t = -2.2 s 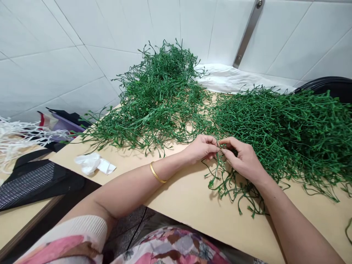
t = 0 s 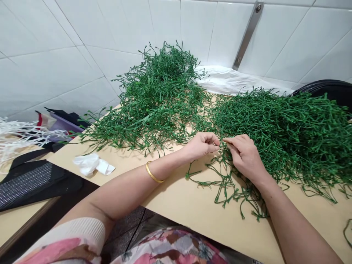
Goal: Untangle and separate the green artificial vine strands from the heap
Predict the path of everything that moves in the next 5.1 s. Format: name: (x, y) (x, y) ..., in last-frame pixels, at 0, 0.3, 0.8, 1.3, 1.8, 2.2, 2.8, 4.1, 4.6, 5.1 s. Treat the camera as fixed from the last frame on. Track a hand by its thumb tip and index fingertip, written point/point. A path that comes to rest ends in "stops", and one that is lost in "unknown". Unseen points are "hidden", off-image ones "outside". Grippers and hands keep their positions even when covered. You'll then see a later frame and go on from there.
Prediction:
left hand: (220, 149)/(218, 146) (219, 151)/(219, 147) (217, 151)/(219, 149) (216, 150)/(217, 152) (215, 146)/(214, 149) (223, 143)/(214, 147) (224, 145)/(215, 149) (221, 149)/(217, 152) (229, 146)/(229, 150) (220, 132)/(219, 135)
right hand: (230, 145)/(222, 144) (238, 142)/(231, 130) (224, 150)/(220, 151) (222, 149)/(219, 149) (224, 152)/(222, 154) (225, 147)/(223, 135) (220, 150)/(220, 154) (222, 148)/(221, 153) (221, 147)/(222, 150) (221, 148)/(222, 149)

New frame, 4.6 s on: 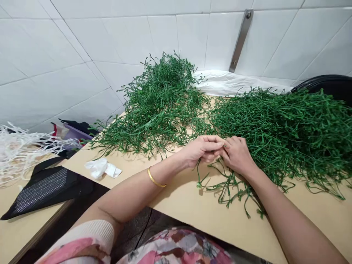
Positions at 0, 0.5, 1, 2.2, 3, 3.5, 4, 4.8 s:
green artificial vine strand: (202, 164) (196, 160) (204, 148) hidden hidden hidden hidden hidden
left hand: (226, 144)/(227, 148) (216, 131)/(216, 134) (231, 120)/(229, 127) (184, 144)/(175, 142) (264, 162)/(257, 165) unknown
right hand: (221, 146)/(222, 149) (221, 147)/(223, 148) (227, 153)/(224, 142) (224, 152)/(222, 153) unknown

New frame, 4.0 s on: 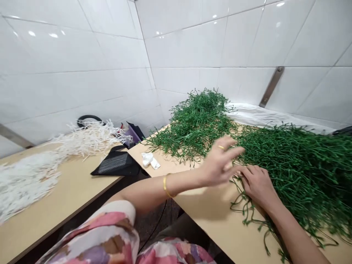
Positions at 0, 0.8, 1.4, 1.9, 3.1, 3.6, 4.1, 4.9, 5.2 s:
right hand: (243, 175)/(242, 177) (243, 176)/(242, 177) (241, 174)/(240, 177) (243, 173)/(241, 175) (248, 171)/(249, 159) (245, 173)/(250, 164) (246, 173)/(250, 164) (248, 168)/(252, 164) (223, 160)/(225, 162)

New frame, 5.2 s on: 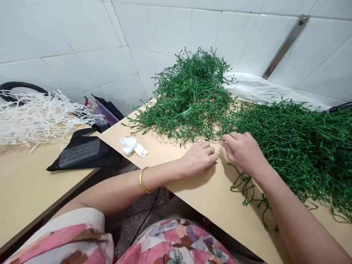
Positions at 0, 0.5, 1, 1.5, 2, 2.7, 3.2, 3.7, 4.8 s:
small bunch of green vine strands: hidden hidden (218, 129) (227, 121) (239, 93) (316, 36) (216, 121) (215, 106) (227, 141)
left hand: (215, 160)/(210, 162) (206, 150)/(202, 151) (207, 144)/(205, 141) (207, 144)/(205, 141) (216, 142)/(212, 141) (221, 127)/(220, 126) (228, 118)/(236, 121) (221, 84)/(221, 89) (231, 136)/(228, 136)
right hand: (226, 143)/(227, 144) (247, 144)/(250, 147) (220, 140)/(218, 140) (235, 122)/(234, 124) (250, 90)/(254, 95) (324, 63)/(331, 71) (232, 129)/(228, 128) (243, 189)/(241, 169) (249, 138)/(248, 147)

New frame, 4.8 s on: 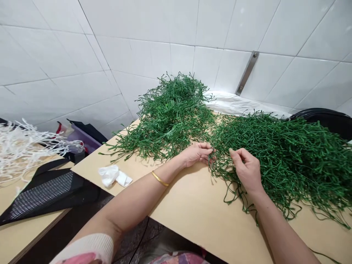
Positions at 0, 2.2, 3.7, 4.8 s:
right hand: (231, 152)/(232, 161) (225, 160)/(225, 159) (221, 150)/(220, 151) (227, 151)/(222, 152)

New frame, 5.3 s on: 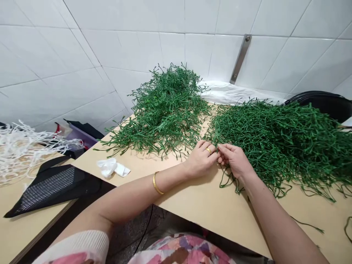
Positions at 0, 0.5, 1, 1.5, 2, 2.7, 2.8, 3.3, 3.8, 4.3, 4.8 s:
tangled clump of green vine strands: (219, 153) (229, 156) (235, 170) (234, 167) (234, 163) (233, 162) (233, 162) (227, 150) (221, 150) (216, 148) (206, 139)
left hand: (217, 159)/(215, 159) (219, 129)/(215, 134) (210, 132)/(208, 130) (200, 125)/(200, 118) (243, 173)/(230, 160) (237, 165)/(227, 162) (238, 169)/(227, 164) (223, 146)/(221, 150) (221, 142)/(214, 144) (216, 142)/(212, 140) (213, 129)/(205, 130)
right hand: (216, 147)/(219, 152) (236, 139)/(237, 142) (234, 140)/(237, 147) (235, 139)/(234, 139) (233, 140)/(229, 134) (230, 141)/(228, 137) (232, 140)/(230, 136) (237, 137)/(231, 133) (229, 142)/(226, 136) (225, 147)/(222, 138) (287, 225)/(307, 207)

